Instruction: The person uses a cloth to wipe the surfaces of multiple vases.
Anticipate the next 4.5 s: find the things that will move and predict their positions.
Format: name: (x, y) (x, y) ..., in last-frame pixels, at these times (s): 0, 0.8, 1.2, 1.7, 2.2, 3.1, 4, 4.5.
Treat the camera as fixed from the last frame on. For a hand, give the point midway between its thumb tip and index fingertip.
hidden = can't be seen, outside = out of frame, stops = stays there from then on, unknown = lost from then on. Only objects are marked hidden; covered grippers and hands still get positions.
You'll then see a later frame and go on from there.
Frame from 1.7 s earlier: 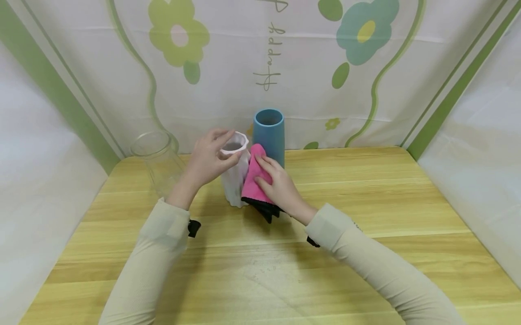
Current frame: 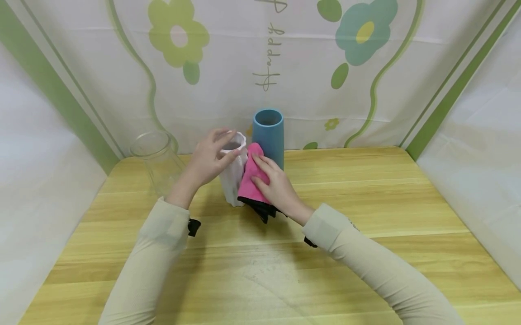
pink cloth with black edge: (254, 181) (258, 199) (256, 190) (252, 182) (255, 196) (251, 186) (265, 190) (282, 185)
right hand: (251, 166) (252, 185) (252, 176) (249, 168) (250, 182) (248, 172) (259, 179) (280, 174)

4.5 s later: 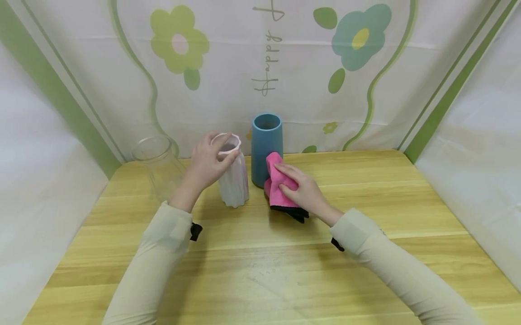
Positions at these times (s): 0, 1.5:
pink cloth with black edge: (281, 187) (342, 175)
left hand: (234, 143) (226, 135)
right hand: (278, 176) (342, 160)

